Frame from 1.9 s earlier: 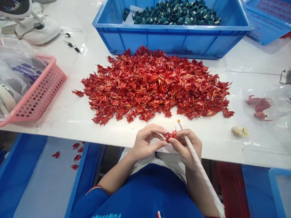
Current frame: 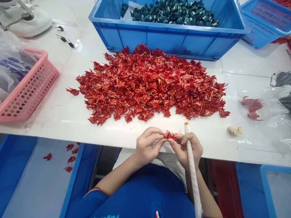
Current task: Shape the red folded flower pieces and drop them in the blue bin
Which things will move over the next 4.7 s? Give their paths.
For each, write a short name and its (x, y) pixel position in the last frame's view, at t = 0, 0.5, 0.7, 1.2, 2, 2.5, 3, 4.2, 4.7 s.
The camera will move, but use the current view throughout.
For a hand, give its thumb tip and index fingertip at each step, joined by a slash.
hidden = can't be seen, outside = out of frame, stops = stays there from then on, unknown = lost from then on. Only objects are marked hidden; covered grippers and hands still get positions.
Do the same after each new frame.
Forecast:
white-handled paintbrush: (192, 168) (193, 130) (192, 132) (186, 145) (194, 121) stops
red folded flower piece: (170, 136) (161, 132) (158, 134) (158, 136) (154, 141) (155, 140) (154, 138) (157, 138) (157, 138)
red folded flower piece: (180, 111) (184, 118) (183, 120) (171, 128) (164, 131) (166, 133) (169, 131) hidden hidden
small clear plastic bag: (263, 108) (263, 108) (263, 108) (263, 108) (263, 108) (263, 108) (263, 108) (270, 112) (276, 111)
left hand: (166, 138)/(167, 139) (162, 135)/(157, 127) (158, 137)/(162, 133) (175, 136)/(169, 128) (162, 127)/(169, 121) (160, 126)/(161, 130) (168, 133)/(164, 139) (169, 136)/(168, 138) (170, 136)/(168, 138)
right hand: (170, 140)/(182, 145) (190, 121)/(194, 126) (185, 124)/(191, 127) (175, 135)/(182, 144) (188, 131)/(186, 127) (168, 134)/(170, 136) (170, 135)/(171, 134) (270, 107)/(275, 102) (278, 92)/(284, 94)

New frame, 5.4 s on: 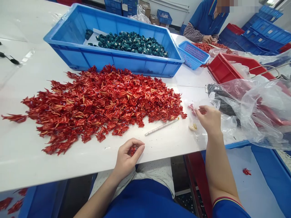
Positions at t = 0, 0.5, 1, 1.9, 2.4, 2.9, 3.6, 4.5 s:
red folded flower piece: hidden (167, 117) (161, 126) (149, 127) (144, 139) stops
left hand: (145, 145)/(143, 148) (143, 145)/(143, 145) (142, 144)/(143, 144) (142, 143)/(143, 140) (142, 144)/(145, 137) (147, 146)/(144, 137) (144, 144)/(142, 149) (142, 145)/(141, 148)
right hand: (195, 110)/(196, 108) (163, 119)/(165, 114) (167, 123)/(166, 121) (153, 128)/(149, 129) (147, 143)/(146, 140) (147, 145)/(148, 142) (145, 146)/(148, 144) (150, 142)/(157, 137)

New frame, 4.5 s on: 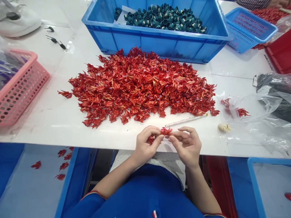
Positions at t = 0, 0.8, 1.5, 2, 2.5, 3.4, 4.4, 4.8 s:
white-handled paintbrush: (186, 120) (229, 156) (193, 167) (197, 169) (202, 170) (194, 140) (188, 125) (188, 125)
red folded flower piece: (166, 131) (163, 129) (164, 128) (164, 130) (164, 131) (157, 129) (150, 132) (151, 135)
red folded flower piece: hidden hidden hidden hidden (179, 110) (179, 110) (179, 123) (165, 130)
left hand: (163, 135)/(162, 138) (160, 132)/(160, 136) (162, 133)/(164, 136) (162, 133)/(164, 137) (161, 133)/(162, 138) (155, 128)/(150, 129) (161, 130)/(161, 128) (165, 133)/(161, 137)
right hand: (172, 134)/(180, 130) (210, 137)/(211, 132) (169, 136)/(171, 140) (167, 137)/(170, 139) (172, 138)/(176, 139) (199, 128)/(198, 126) (182, 124)/(183, 125) (169, 130)/(170, 133)

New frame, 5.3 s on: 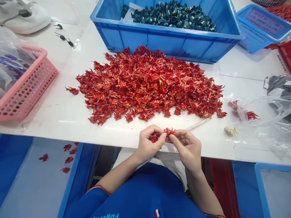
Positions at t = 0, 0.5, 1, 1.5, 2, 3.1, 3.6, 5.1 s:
white-handled paintbrush: (195, 126) (195, 126) (191, 129) (238, 167) (209, 173) (216, 174) (217, 174) (220, 175)
red folded flower piece: (154, 137) (157, 143) (155, 137) (154, 136) (155, 138) stops
red folded flower piece: (156, 136) (159, 142) (156, 136) (156, 135) (157, 137) stops
left hand: (166, 133)/(164, 138) (170, 137)/(169, 143) (168, 133)/(165, 138) (168, 132)/(164, 135) (170, 133)/(166, 137) (168, 135)/(167, 139) (168, 135)/(167, 140) (172, 136)/(166, 140)
right hand: (169, 135)/(172, 135) (171, 137)/(186, 134) (204, 127)/(199, 121) (206, 136)/(211, 140) (176, 140)/(176, 149) (177, 140)/(178, 151) (177, 140)/(179, 150) (178, 139)/(179, 149)

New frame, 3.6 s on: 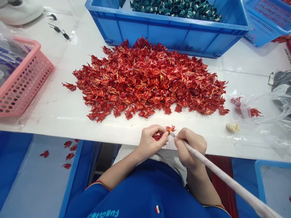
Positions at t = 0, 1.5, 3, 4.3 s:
white-handled paintbrush: (219, 173) (223, 174) (199, 128) (199, 128)
red folded flower piece: (157, 136) (156, 136) (150, 131) (153, 134)
red folded flower piece: (158, 136) (158, 136) (152, 130) (154, 132)
red folded flower piece: (170, 129) (171, 131) (157, 128) (155, 132)
red folded flower piece: hidden hidden (182, 109) (168, 127)
left hand: (168, 132)/(167, 137) (172, 133)/(167, 137) (166, 128)/(164, 124) (169, 131)/(169, 132)
right hand: (178, 137)/(180, 147) (179, 137)/(180, 146) (175, 111)/(177, 112) (169, 135)/(168, 134)

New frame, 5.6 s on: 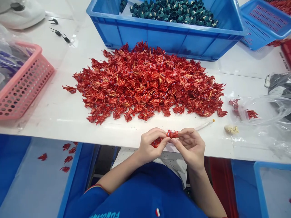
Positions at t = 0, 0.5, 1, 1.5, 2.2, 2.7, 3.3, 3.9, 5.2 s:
white-handled paintbrush: (198, 128) (198, 128) (198, 131) (222, 178) (215, 179) (221, 180) (234, 178) (207, 169) (196, 132)
red folded flower piece: (156, 143) (156, 142) (155, 139) (155, 139) (157, 139) (156, 140) (156, 139) (155, 139) (37, 166)
red folded flower piece: (157, 142) (157, 141) (157, 137) (157, 137) (158, 138) (158, 138) (158, 138) (157, 138) (39, 165)
red folded flower piece: (159, 140) (159, 140) (158, 136) (159, 137) (159, 137) (159, 138) (159, 137) (158, 137) (39, 163)
red folded flower piece: (172, 134) (172, 133) (170, 131) (170, 131) (171, 132) (171, 133) (172, 134) (171, 134) (37, 165)
left hand: (170, 137)/(169, 143) (169, 137)/(169, 142) (169, 134)/(167, 139) (167, 135)/(167, 140) (168, 136)/(168, 141) (167, 136)/(168, 141) (169, 136)/(169, 141) (171, 136)/(168, 141) (55, 143)/(46, 152)
right hand: (171, 138)/(178, 135) (179, 135)/(186, 130) (212, 129)/(207, 129) (184, 147)/(183, 150) (178, 144)/(180, 155) (178, 143)/(181, 155) (185, 147)/(185, 151) (188, 133)/(182, 131) (210, 127)/(208, 118)

